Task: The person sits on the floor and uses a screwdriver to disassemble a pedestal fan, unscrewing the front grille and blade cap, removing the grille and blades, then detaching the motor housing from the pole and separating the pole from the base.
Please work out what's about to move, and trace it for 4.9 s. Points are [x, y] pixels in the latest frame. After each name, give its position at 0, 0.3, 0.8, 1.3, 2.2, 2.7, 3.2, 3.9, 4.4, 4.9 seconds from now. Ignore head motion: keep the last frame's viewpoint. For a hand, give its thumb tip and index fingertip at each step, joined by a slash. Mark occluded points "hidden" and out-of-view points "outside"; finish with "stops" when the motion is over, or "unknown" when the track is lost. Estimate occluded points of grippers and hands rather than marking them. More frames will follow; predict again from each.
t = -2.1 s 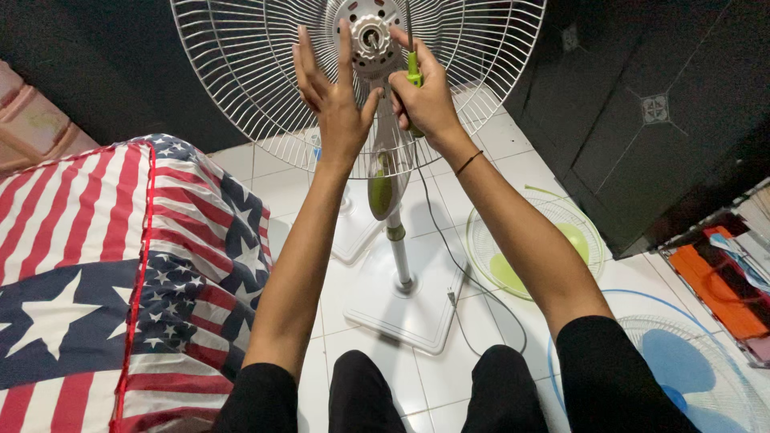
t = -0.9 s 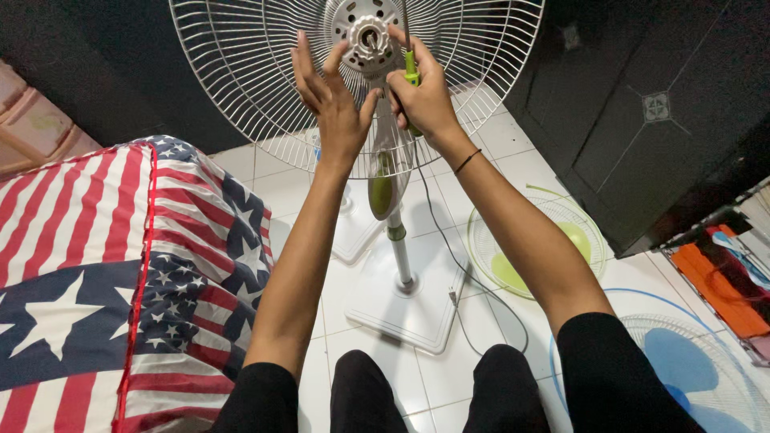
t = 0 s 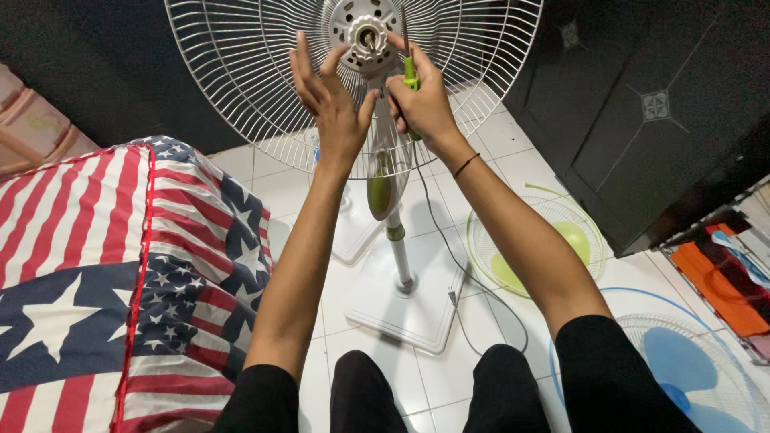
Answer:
green-handled screwdriver: [410, 76] [408, 77] [409, 73] [406, 59] [405, 58] [412, 61] [413, 60] [410, 58] [413, 67] [418, 66]
left hand: [382, 89]/[340, 47] [379, 93]/[344, 46] [378, 94]/[342, 43] [373, 72]/[349, 28] [381, 74]/[334, 36] [381, 69]/[341, 52] [375, 75]/[349, 31] [385, 73]/[332, 28] [391, 65]/[345, 51] [371, 71]/[347, 24]
right hand: [390, 81]/[389, 34] [389, 82]/[386, 36] [386, 75]/[387, 28] [383, 68]/[376, 14] [382, 64]/[373, 13] [387, 61]/[380, 28] [391, 65]/[388, 6] [389, 65]/[382, 11] [388, 70]/[382, 26] [395, 65]/[389, 31]

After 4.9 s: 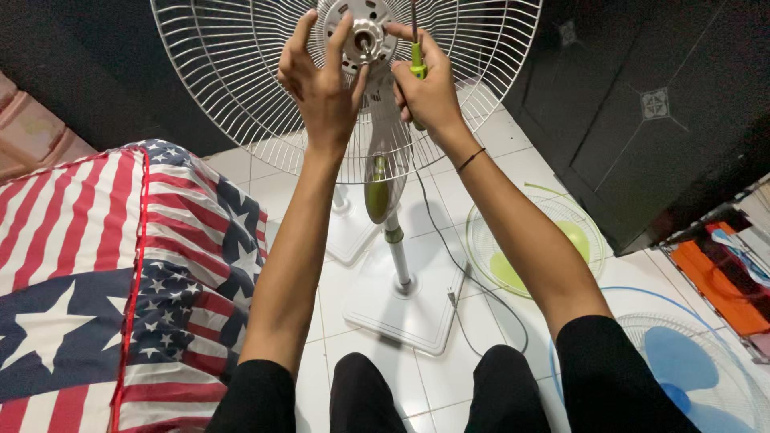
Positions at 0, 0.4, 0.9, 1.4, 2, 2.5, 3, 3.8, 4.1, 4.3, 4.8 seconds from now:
green-handled screwdriver: [417, 64] [420, 66] [434, 84] [523, 208] [560, 264] [547, 258] [511, 256] [507, 235] [531, 185] [548, 133] [531, 55]
white plastic lock nut: [363, 41] [363, 43] [373, 72] [482, 206] [540, 252] [530, 252] [488, 246] [488, 246] [488, 246] hidden hidden
left hand: [369, 68]/[345, 20] [370, 69]/[341, 32] [392, 90]/[347, 60] [483, 228]/[472, 186] [479, 254]/[475, 245] [481, 236]/[481, 229] [475, 237]/[476, 232] [434, 232]/[437, 223] [332, 213]/[332, 212] [260, 176]/[249, 169] [229, 76]/[218, 59]
right hand: [394, 62]/[388, 28] [398, 66]/[391, 35] [407, 76]/[399, 61] [497, 211]/[498, 209] [545, 257]/[544, 258] [534, 253]/[533, 256] [504, 255]/[503, 260] [495, 228]/[490, 229] [516, 172]/[514, 168] [527, 117]/[531, 113] [507, 48]/[510, 37]

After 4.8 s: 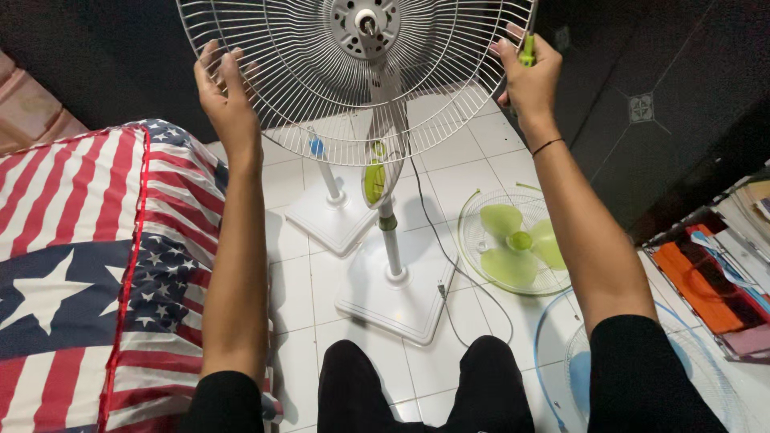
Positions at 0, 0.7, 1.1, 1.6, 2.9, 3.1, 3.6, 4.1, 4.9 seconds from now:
green-handled screwdriver: [528, 51] [548, 51] [564, 137] [597, 292] [497, 328] [477, 333] [465, 326] stops
white rear fan grille with perforated hub: [365, 23] [366, 24] [368, 122] [441, 261] [470, 267] [486, 262] [495, 272] [528, 277] [607, 280]
left hand: [228, 63]/[217, 46] [197, 69]/[210, 48] [211, 173]/[225, 155] [331, 275]/[342, 265] [383, 263]/[391, 259] [396, 260]/[405, 257] [406, 268]/[415, 264] [431, 260]/[441, 259] [485, 256]/[488, 264]
right hand: [505, 43]/[508, 32] [529, 40]/[520, 34] [535, 128]/[527, 121] [575, 276]/[567, 275] [489, 312]/[491, 315] [479, 315]/[477, 319] [514, 320]/[497, 316] [640, 337]/[623, 317] [676, 355]/[669, 343]

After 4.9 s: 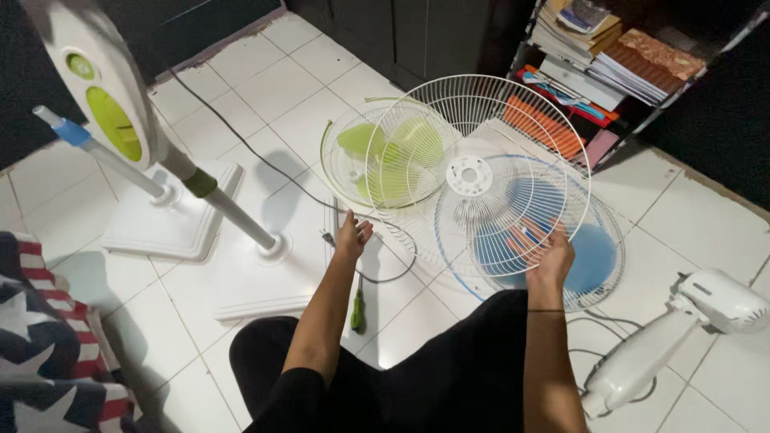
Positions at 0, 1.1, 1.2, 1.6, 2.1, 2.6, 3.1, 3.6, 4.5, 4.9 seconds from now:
white plastic lock nut: [357, 178] [357, 178] [344, 162] [314, 123] [296, 117] [307, 131] [321, 142] [337, 157] [344, 159] [344, 159]
white rear fan grille with perforated hub: [469, 176] [469, 155] [472, 153] [479, 162] [448, 174] [397, 153] [386, 151] stops
white front fan grille: [391, 153] [389, 141] [387, 137] [357, 88] [340, 83] [347, 96] [362, 112] [373, 130] [382, 144] [382, 144]
green fan blade: [390, 154] [386, 141] [383, 136] [358, 92] [340, 87] [348, 99] [361, 117] [373, 133] [379, 143] [379, 143]
left hand: [348, 206]/[358, 213] [367, 182]/[368, 179] [363, 180]/[364, 176] [337, 151]/[335, 138] [318, 136]/[321, 130] [325, 156]/[325, 144] [336, 171]/[337, 160] [352, 183]/[352, 176] [361, 181]/[333, 182] [364, 204]/[357, 206]
right hand: [559, 225]/[549, 215] [545, 218]/[532, 211] [548, 220]/[537, 211] [562, 234]/[542, 224] [514, 230]/[503, 226] [448, 186]/[446, 188] [422, 169]/[431, 177] [418, 178]/[416, 182] [433, 206]/[431, 204] [413, 211]/[409, 208]

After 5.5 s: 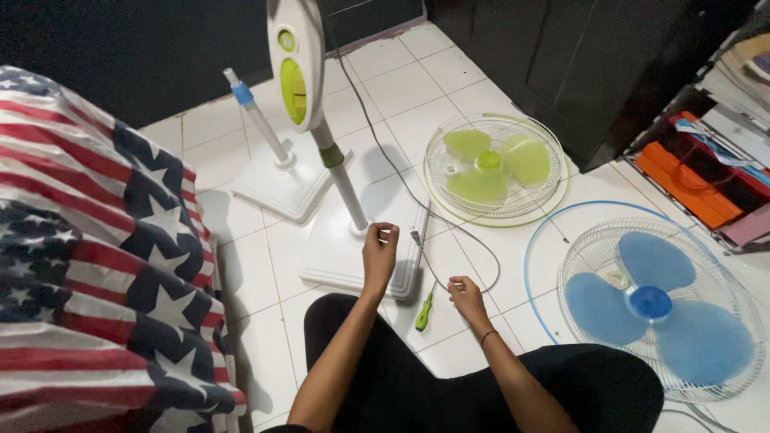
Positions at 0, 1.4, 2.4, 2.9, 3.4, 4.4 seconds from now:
green-handled screwdriver: [426, 308] [416, 210] [416, 184] [412, 181] [387, 189] [358, 170]
white and green pedestal fan body: [298, 89] [298, 89] [302, 78] [301, 76] [310, 77] [312, 77]
left hand: [395, 228]/[392, 229] [312, 216]/[301, 211] [325, 106]/[286, 62] [309, 107]/[301, 83] [287, 129]/[292, 117] [341, 163]/[325, 148]
right hand: [447, 282]/[449, 279] [398, 217]/[398, 220] [405, 198]/[407, 191] [408, 198]/[416, 183] [387, 199]/[390, 193] [361, 175]/[363, 179]

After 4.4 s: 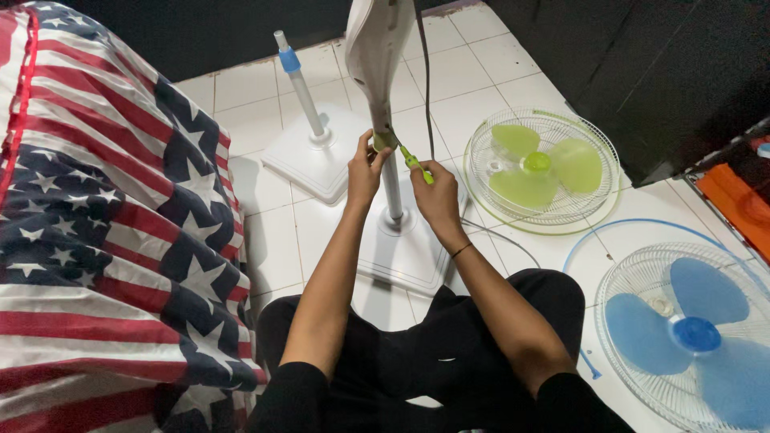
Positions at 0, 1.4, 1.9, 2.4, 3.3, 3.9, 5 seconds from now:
left hand: [389, 149]/[374, 131] [394, 152]/[374, 120] [393, 151]/[373, 121] [390, 153]/[372, 123] [373, 146]/[366, 142] [385, 129]/[391, 133] [380, 132]/[391, 126]
right hand: [414, 166]/[413, 170] [410, 154]/[405, 173] [427, 159]/[415, 178] [411, 168]/[428, 161] [412, 173]/[425, 167] [413, 176]/[423, 156] [415, 168]/[424, 171]

